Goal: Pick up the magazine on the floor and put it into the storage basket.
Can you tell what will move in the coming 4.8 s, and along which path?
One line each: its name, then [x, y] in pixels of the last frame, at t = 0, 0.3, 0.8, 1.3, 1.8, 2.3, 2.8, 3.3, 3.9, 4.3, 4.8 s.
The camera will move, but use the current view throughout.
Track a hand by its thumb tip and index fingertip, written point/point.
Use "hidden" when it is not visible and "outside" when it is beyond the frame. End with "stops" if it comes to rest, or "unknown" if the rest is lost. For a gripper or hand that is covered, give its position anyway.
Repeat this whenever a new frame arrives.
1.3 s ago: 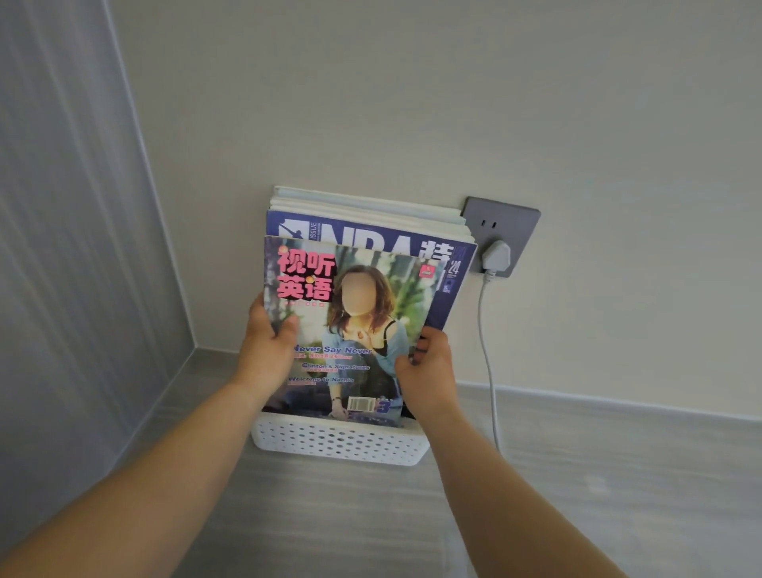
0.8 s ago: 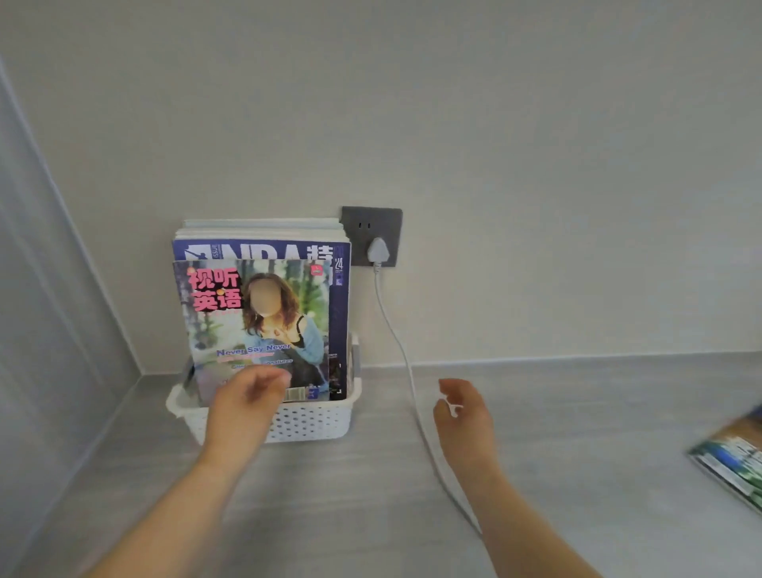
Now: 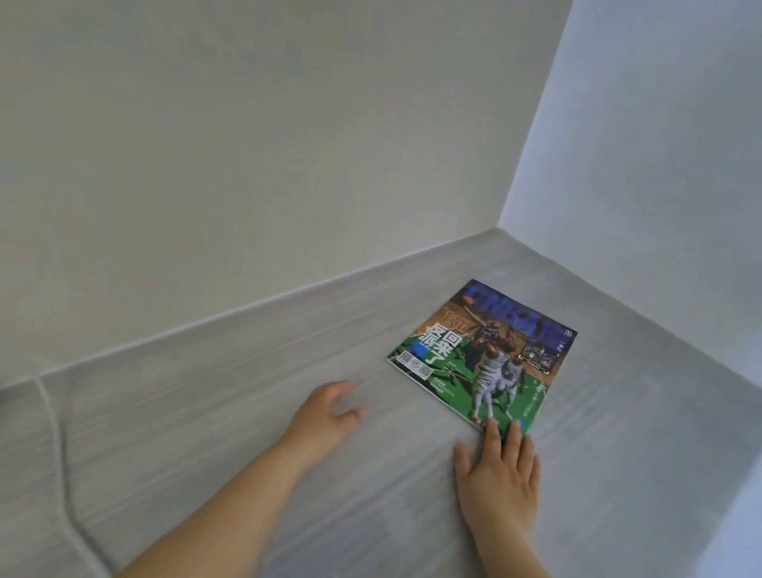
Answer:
NBA magazine with green basketball cover: [486, 354] [483, 359] [471, 357] [376, 378] [72, 385] outside outside outside outside outside outside
left hand: [358, 408]/[350, 381] [414, 362]/[393, 336] [403, 357]/[400, 345] [250, 413]/[247, 401] outside outside outside outside outside outside unknown
right hand: [459, 433]/[495, 409] [460, 431]/[497, 405] [459, 435]/[492, 406] [418, 404]/[447, 406] outside outside outside outside outside outside outside

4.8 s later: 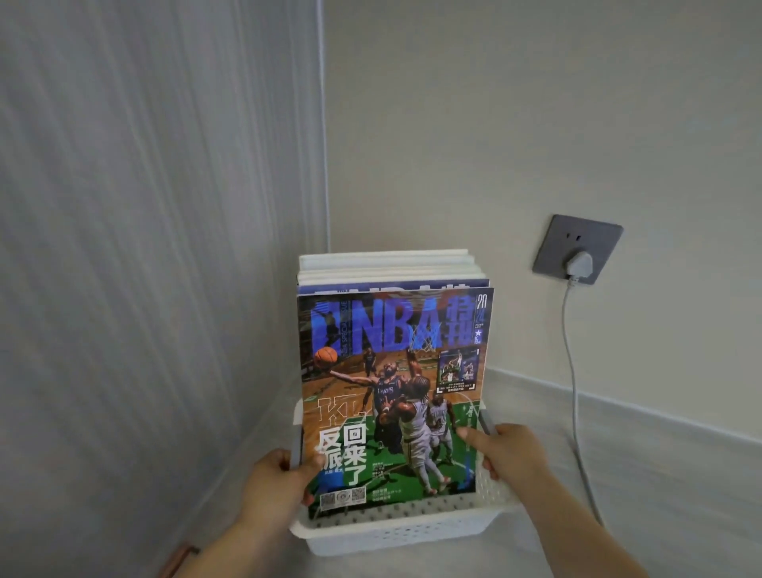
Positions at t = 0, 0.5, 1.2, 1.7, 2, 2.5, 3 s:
NBA magazine with green basketball cover: [394, 399] [256, 567] outside outside outside outside outside
white perforated storage basket: [402, 518] outside outside outside outside outside outside
stack of magazines with blue front cover: [391, 274] [159, 427] outside outside outside outside outside
left hand: [323, 449]/[312, 470] outside outside outside outside outside outside
right hand: [457, 428]/[480, 450] [352, 526]/[384, 537] [308, 529]/[349, 482] outside outside outside outside

